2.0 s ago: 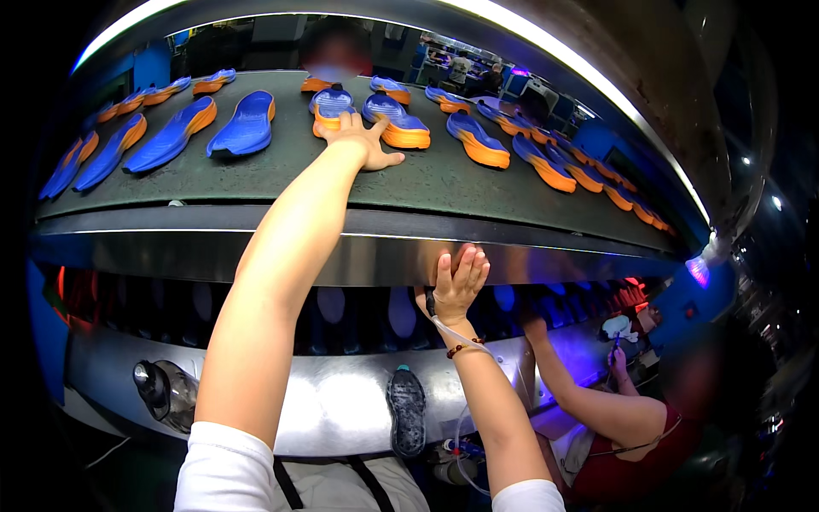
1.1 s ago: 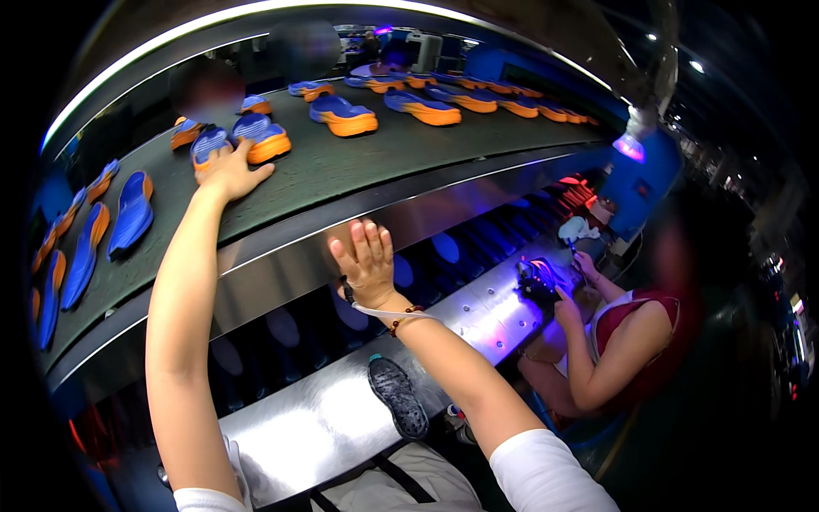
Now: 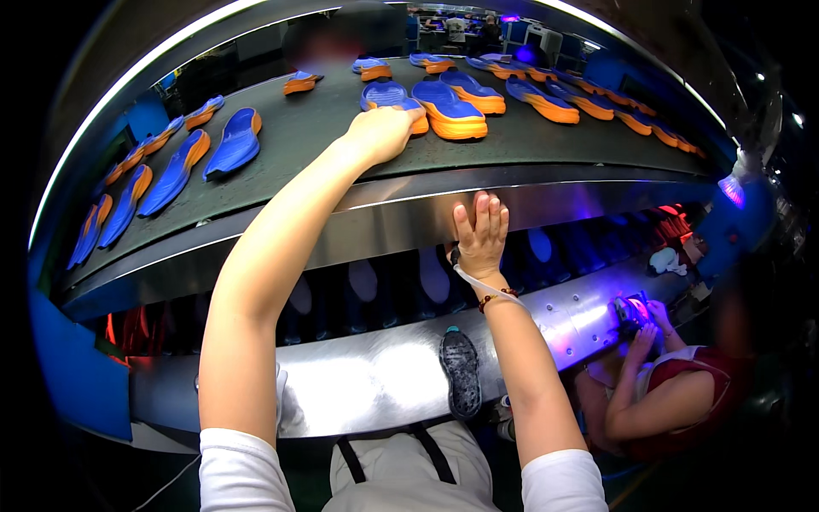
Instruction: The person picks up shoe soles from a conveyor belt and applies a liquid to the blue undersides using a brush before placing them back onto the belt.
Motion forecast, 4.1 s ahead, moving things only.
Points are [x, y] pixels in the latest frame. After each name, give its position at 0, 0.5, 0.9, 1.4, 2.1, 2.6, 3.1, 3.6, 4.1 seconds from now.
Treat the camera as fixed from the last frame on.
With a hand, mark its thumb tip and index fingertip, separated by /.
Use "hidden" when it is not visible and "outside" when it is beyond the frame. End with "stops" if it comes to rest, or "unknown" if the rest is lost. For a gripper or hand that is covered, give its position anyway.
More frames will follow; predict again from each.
blue and orange shoe sole: [392, 105] [309, 232] [376, 394] [390, 403] [359, 388] [375, 392] [336, 370] [325, 362] [327, 354]
black-handled brush with tube: [453, 256] [454, 282] [483, 354] [429, 363] [420, 438] [419, 390] [424, 435] [426, 431] [426, 410]
left hand: [414, 132]/[420, 111] [236, 250]/[213, 222] [340, 369]/[400, 368] [334, 385]/[409, 378] [312, 371]/[372, 365] [320, 370]/[385, 362] [284, 368]/[355, 348] [268, 359]/[339, 336] [269, 348]/[340, 327]
right hand: [462, 223]/[457, 205] [445, 257]/[456, 214] [474, 349]/[471, 339] [426, 364]/[420, 356] [410, 449]/[402, 438] [405, 398]/[396, 385] [422, 446]/[408, 437] [417, 444]/[406, 431] [421, 420]/[413, 403]

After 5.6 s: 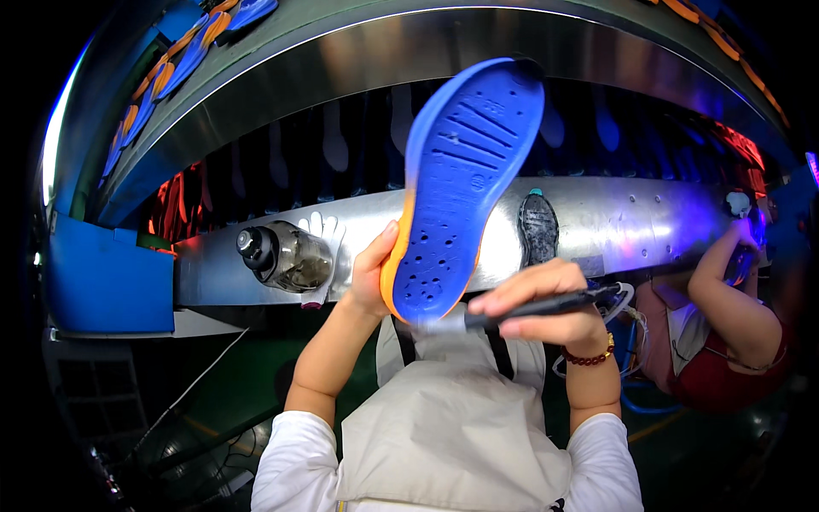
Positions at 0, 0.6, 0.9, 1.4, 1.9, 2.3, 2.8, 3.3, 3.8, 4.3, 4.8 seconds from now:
blue and orange shoe sole: [458, 189] [485, 234] [484, 246] [474, 253] [424, 243] [435, 244] [418, 235] [394, 206] [422, 165] [438, 152] [489, 244]
black-handled brush with tube: [512, 311] [529, 326] [537, 323] [530, 307] [544, 302] [479, 300] [495, 327] [508, 279] [498, 288] [506, 279] [506, 319]
left hand: [387, 217]/[450, 209] [422, 223]/[465, 237] [430, 233]/[468, 252] [417, 247]/[442, 266] [339, 188]/[410, 208] [378, 201]/[451, 198] [350, 191]/[433, 179] [312, 174]/[392, 147] [376, 189]/[429, 167] [378, 172]/[430, 156] [443, 223]/[466, 234]
right hand: [502, 332]/[490, 310] [519, 347]/[501, 332] [527, 349]/[507, 341] [523, 320]/[502, 311] [541, 319]/[530, 299] [473, 295]/[470, 286] [469, 329]/[461, 317] [505, 292]/[496, 273] [487, 299]/[482, 276] [497, 293]/[488, 272] [500, 322]/[478, 318]

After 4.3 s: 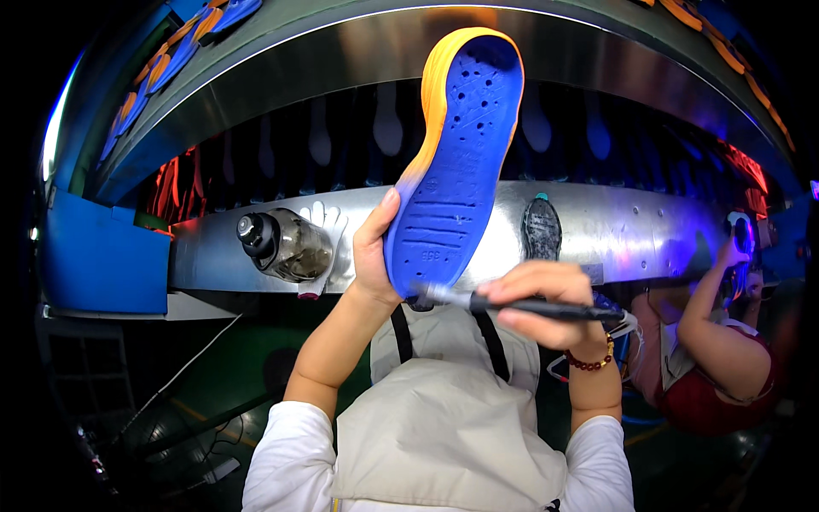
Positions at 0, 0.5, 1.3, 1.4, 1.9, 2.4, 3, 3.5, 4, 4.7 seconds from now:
blue and orange shoe sole: [453, 166] [492, 262] [463, 270] [458, 268] [467, 240] [447, 181] outside outside stops
black-handled brush with tube: [512, 305] [508, 340] [565, 285] [558, 291] [556, 230] [528, 284] [602, 125] [586, 107] [592, 108] [595, 107]
left hand: [391, 186]/[445, 171] [454, 241]/[474, 249] [431, 251]/[447, 257] [428, 252]/[443, 253] [426, 226]/[463, 228] [382, 183]/[434, 171] outside outside outside outside
right hand: [502, 317]/[495, 297] [502, 343]/[481, 337] [549, 303]/[537, 289] [547, 302]/[539, 289] [552, 223]/[537, 219] [529, 286]/[514, 269] [591, 110]/[617, 61] [590, 81]/[601, 52] [591, 82]/[607, 57] [588, 83]/[611, 58]

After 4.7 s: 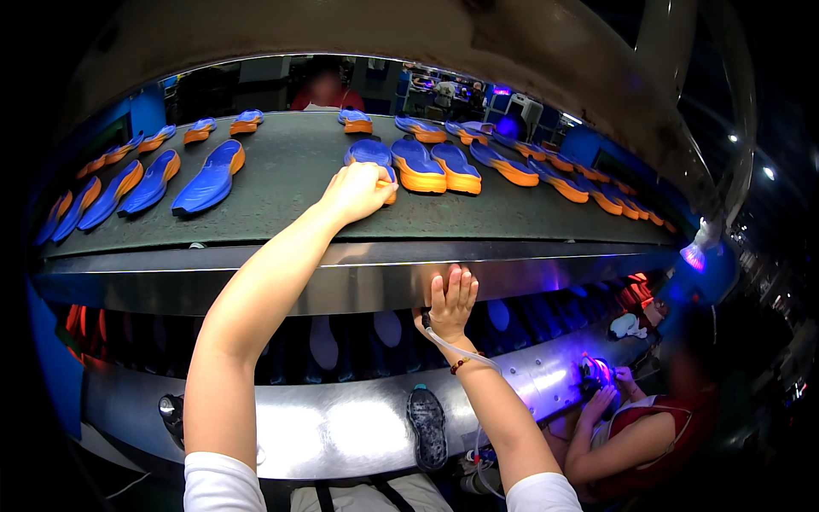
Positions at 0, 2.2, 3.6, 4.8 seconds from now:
blue and orange shoe sole: [371, 166] [309, 238] [349, 452] [354, 448]
black-handled brush with tube: [426, 319] [432, 311] [415, 447] [398, 428]
left hand: [394, 186]/[384, 182] [267, 275]/[262, 265] [303, 436]/[361, 430] [304, 426]/[368, 426]
right hand: [422, 294]/[436, 275] [440, 290]/[451, 263] [413, 454]/[407, 437] [380, 446]/[370, 434]

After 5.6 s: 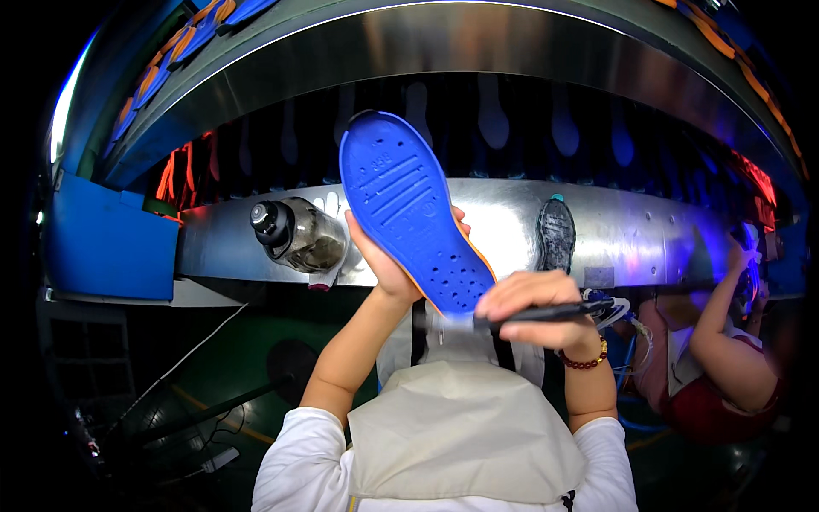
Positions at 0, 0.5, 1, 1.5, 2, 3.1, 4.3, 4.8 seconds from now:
blue and orange shoe sole: [412, 212] [402, 201] [484, 203] [489, 279] [460, 271] [426, 242] [457, 179] [498, 222]
black-handled brush with tube: [522, 315] [518, 319] [516, 321] [524, 323] [543, 288] [502, 334] [525, 288] [522, 333]
left hand: [341, 213]/[443, 194] [330, 194]/[427, 170] [411, 236]/[464, 220] [446, 257]/[473, 270] [402, 235]/[434, 253] [356, 200]/[440, 188] [398, 200]/[454, 182] [434, 207]/[480, 215]
right hand: [498, 316]/[491, 299] [505, 330]/[497, 312] [502, 331]/[492, 310] [514, 337]/[501, 324] [527, 314]/[519, 298] [478, 336]/[470, 321] [505, 304]/[497, 283] [496, 344]/[488, 328]

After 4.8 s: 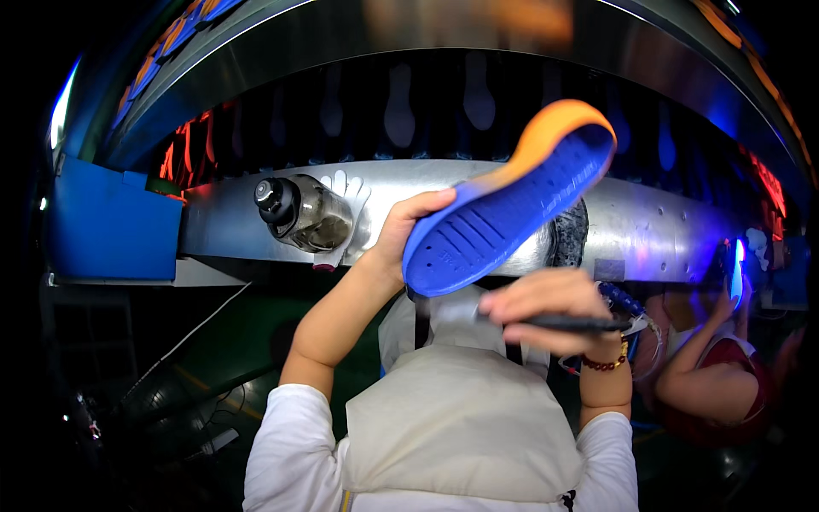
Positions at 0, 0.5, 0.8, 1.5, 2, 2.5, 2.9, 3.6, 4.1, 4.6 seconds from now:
blue and orange shoe sole: [509, 205] [490, 274] [480, 262] [478, 190] outside stops
blue and orange shoe sole: hidden hidden hidden outside outside outside outside outside [516, 230] [515, 236]
black-handled brush with tube: [531, 319] [549, 314] [568, 284] [569, 270] [578, 260] [557, 251] [557, 261] [594, 257] [616, 251] [552, 196]
left hand: [445, 186]/[492, 196] [480, 245]/[487, 264] [460, 231]/[476, 249] [428, 192]/[465, 180] outside outside outside outside [490, 199]/[537, 221] [473, 204]/[526, 209]
right hand: [504, 330]/[496, 312] [540, 321]/[523, 311] [549, 298]/[537, 282] [564, 264]/[550, 255] [586, 261]/[579, 249] [564, 250]/[555, 236] [559, 259]/[549, 246] [587, 259]/[588, 242] [610, 257]/[608, 235] [537, 192]/[538, 179]

